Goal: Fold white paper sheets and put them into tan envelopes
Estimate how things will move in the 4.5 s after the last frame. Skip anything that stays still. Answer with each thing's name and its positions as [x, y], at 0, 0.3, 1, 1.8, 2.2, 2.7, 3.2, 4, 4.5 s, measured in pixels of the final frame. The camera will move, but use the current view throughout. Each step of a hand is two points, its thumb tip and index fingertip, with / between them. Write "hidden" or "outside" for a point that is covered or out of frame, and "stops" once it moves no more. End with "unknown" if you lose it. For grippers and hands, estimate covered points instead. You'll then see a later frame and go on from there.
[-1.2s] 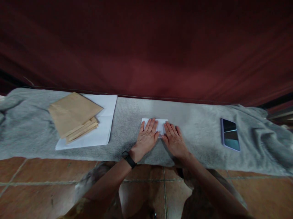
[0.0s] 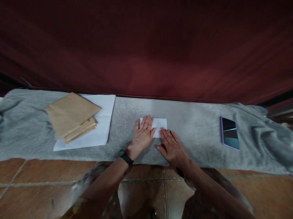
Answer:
folded white paper sheet: [153, 128] [154, 128] [153, 132] [164, 122] [166, 121] [163, 130] [162, 131] [166, 125] [166, 125]
tan envelope: [74, 108] [74, 108] [74, 108] [74, 108] [74, 108] [74, 108] [72, 107] [141, 120] [144, 134]
left hand: [154, 129]/[153, 119] [152, 127]/[151, 118] [148, 124]/[149, 125] [148, 118]/[152, 120] [153, 125]/[153, 124] [138, 119]/[139, 119] [89, 117]/[92, 118] [158, 141]/[161, 137] [154, 150]/[157, 124]
right hand: [158, 148]/[160, 132] [158, 149]/[159, 134] [158, 147]/[157, 135] [167, 131]/[162, 130] [168, 129]/[162, 129] [172, 126]/[172, 123] [174, 125]/[173, 120] [159, 132]/[155, 127] [163, 129]/[160, 129]

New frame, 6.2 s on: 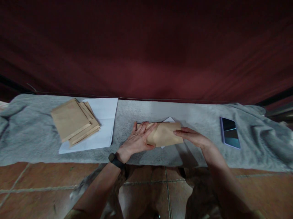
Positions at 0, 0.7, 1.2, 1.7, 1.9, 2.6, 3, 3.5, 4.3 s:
folded white paper sheet: [168, 125] [168, 125] [168, 125] [168, 125] [168, 125] [168, 132] [182, 115] [174, 119] [173, 120]
tan envelope: [159, 134] [158, 135] [154, 133] [150, 130] [149, 130] [142, 127] [140, 126] [140, 126] [153, 128]
left hand: [155, 146]/[156, 124] [155, 150]/[158, 125] [152, 143]/[156, 123] [146, 142]/[148, 118] [145, 142]/[147, 118] [138, 138]/[138, 116] [136, 138]/[136, 116] [137, 138]/[135, 115] [145, 140]/[146, 117]

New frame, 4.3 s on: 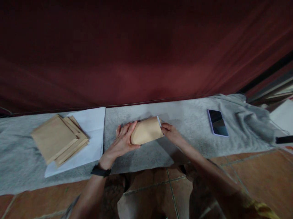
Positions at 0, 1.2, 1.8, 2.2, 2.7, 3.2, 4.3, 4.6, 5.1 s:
tan envelope: [141, 132] [143, 130] [143, 123] [142, 121] [148, 124] stops
left hand: [139, 146]/[136, 122] [137, 137]/[131, 119] [145, 134]/[145, 137] [147, 131]/[145, 128] [144, 130]/[142, 125] [152, 143]/[155, 132] [147, 134]/[150, 128] [155, 119]/[156, 111] [155, 129]/[157, 120]
right hand: [160, 129]/[159, 133] [157, 129]/[156, 128] [158, 124]/[158, 124] [157, 132]/[155, 129] [157, 138]/[157, 137] [154, 139]/[156, 142] [153, 137]/[152, 127] [152, 137]/[152, 128] [160, 130]/[155, 131]

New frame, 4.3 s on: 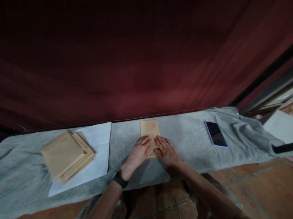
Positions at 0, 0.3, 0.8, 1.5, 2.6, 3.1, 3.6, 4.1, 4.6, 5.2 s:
left hand: [150, 146]/[153, 140] [157, 131]/[157, 124] [157, 141]/[159, 132] [153, 158]/[157, 153] [155, 163]/[162, 153] [157, 164]/[161, 155] [158, 160]/[163, 155] [154, 151]/[156, 145] [150, 153]/[146, 141] [150, 149]/[140, 137]
right hand: [156, 150]/[155, 140] [155, 150]/[154, 140] [163, 142]/[157, 143] [158, 145]/[155, 138] [149, 130]/[146, 124] [150, 147]/[145, 140] [153, 136]/[149, 130] [161, 148]/[157, 139] [166, 150]/[162, 138] [158, 156]/[152, 151]

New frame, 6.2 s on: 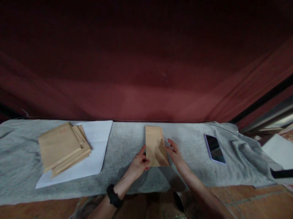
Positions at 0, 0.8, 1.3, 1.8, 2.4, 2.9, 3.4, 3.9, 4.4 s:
left hand: [150, 161]/[145, 146] [156, 153]/[156, 145] [161, 139]/[161, 133] [155, 152]/[157, 143] [149, 175]/[152, 163] [147, 177]/[151, 166] [152, 175]/[153, 164] [162, 146]/[162, 137] [161, 152]/[162, 142]
right hand: [166, 146]/[163, 141] [153, 160]/[151, 147] [149, 158]/[149, 149] [149, 158]/[150, 147] [152, 157]/[151, 147] [155, 158]/[152, 149] [158, 177]/[155, 164] [157, 176]/[155, 163] [159, 175]/[155, 165]

